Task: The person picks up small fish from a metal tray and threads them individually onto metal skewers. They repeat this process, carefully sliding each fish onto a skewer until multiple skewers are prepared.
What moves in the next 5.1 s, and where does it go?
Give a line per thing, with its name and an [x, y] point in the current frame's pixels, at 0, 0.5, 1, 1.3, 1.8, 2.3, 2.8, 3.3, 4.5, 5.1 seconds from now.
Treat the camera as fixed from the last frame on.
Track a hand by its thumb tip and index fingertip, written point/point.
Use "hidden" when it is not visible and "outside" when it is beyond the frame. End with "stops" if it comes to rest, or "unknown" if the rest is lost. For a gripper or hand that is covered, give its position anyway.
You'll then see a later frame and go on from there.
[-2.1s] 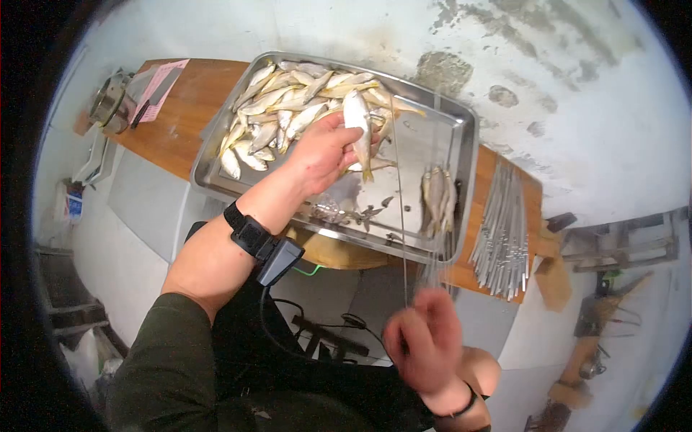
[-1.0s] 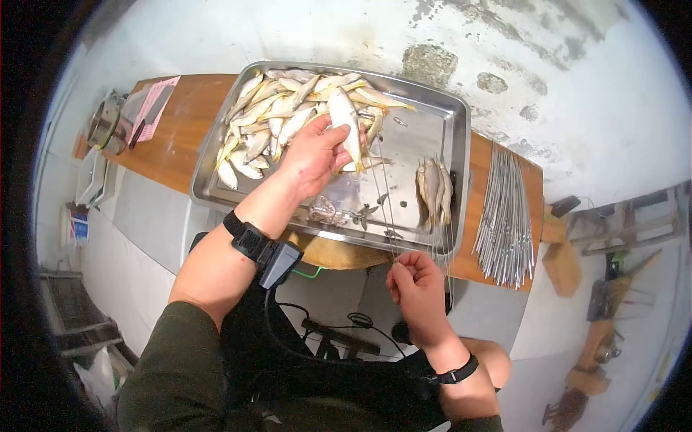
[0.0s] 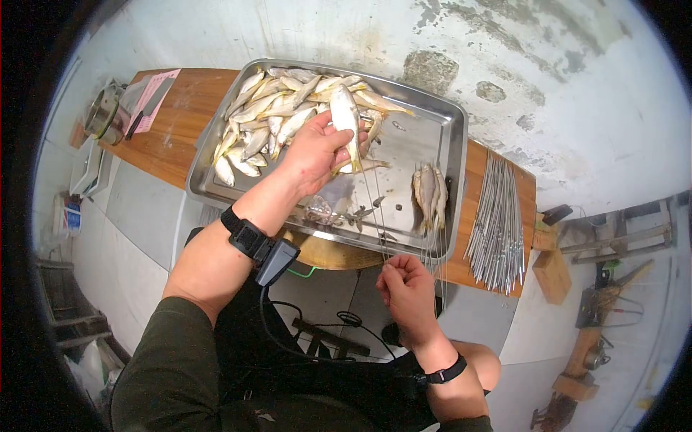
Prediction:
small silver fish with yellow tail: [345, 120] [347, 118] [351, 119] [352, 118] [353, 118] [352, 128] [351, 128] [351, 126] [350, 131] [349, 133]
pair of thin metal skewers: [382, 229] [382, 231] [382, 232] [382, 231] [382, 231] [379, 228] [375, 224] [376, 221] [375, 215] [374, 216]
left hand: [353, 132]/[358, 117] [354, 133]/[360, 123] [358, 134]/[363, 126] [359, 133]/[363, 125] [360, 134]/[366, 126] [359, 136]/[365, 129] [359, 136]/[368, 134] [353, 126]/[362, 124] stops
right hand: [384, 267]/[384, 266] [385, 267]/[383, 266] [386, 268]/[384, 268] [385, 268]/[383, 269] [385, 267]/[384, 269] [379, 262]/[379, 263] [377, 257]/[377, 258] [377, 251]/[378, 252] [376, 245]/[374, 246] [374, 244]/[372, 245]

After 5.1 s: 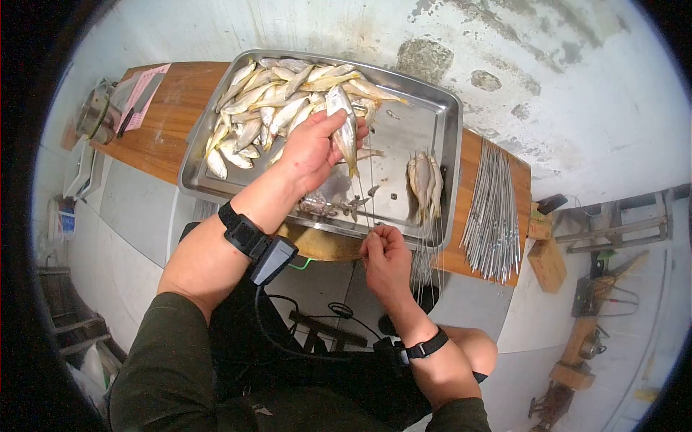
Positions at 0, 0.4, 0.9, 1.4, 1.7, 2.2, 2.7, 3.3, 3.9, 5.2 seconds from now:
small silver fish with yellow tail: [343, 122] [343, 124] [346, 128] [349, 132] [344, 127] [347, 132] [348, 142] [354, 150] [362, 147] [342, 113]
left hand: [342, 111]/[354, 115] [341, 111]/[356, 116] [344, 111]/[356, 113] [348, 115]/[361, 117] [342, 109]/[356, 111] [343, 110]/[358, 112] [343, 111]/[359, 118] [350, 119]/[366, 127] [354, 135]/[359, 140] [341, 115]/[350, 111]
right hand: [369, 235]/[368, 235] [369, 235]/[370, 235] [369, 234]/[368, 234] [371, 231]/[368, 232] [370, 233]/[369, 233] [370, 229]/[369, 231] [367, 231]/[366, 232] [370, 226]/[369, 227] [377, 223]/[377, 221] [382, 247]/[385, 234]

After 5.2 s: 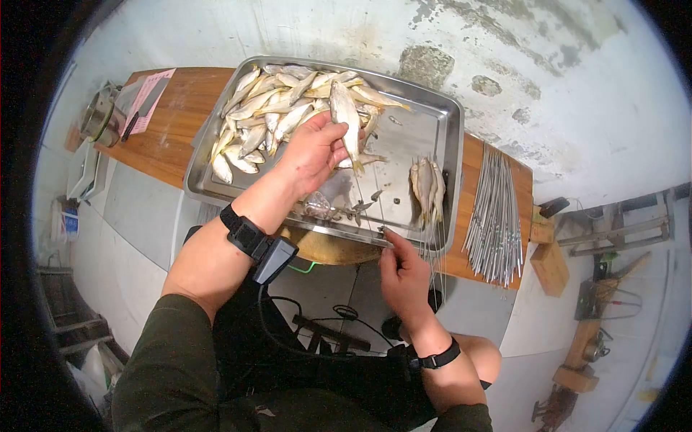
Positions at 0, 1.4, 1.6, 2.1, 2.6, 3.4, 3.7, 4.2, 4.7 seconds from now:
left hand: [345, 121]/[353, 117] [353, 127]/[357, 120] [353, 125]/[357, 120] [354, 126]/[360, 123] [352, 125]/[357, 120] [359, 132]/[363, 128] stops

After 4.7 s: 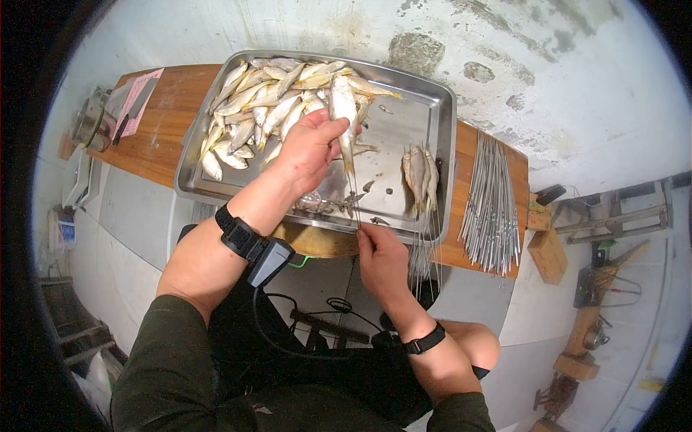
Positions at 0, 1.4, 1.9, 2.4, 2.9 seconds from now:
small silver fish with yellow tail: [344, 116] [345, 125] [352, 130] [348, 135] [345, 132]

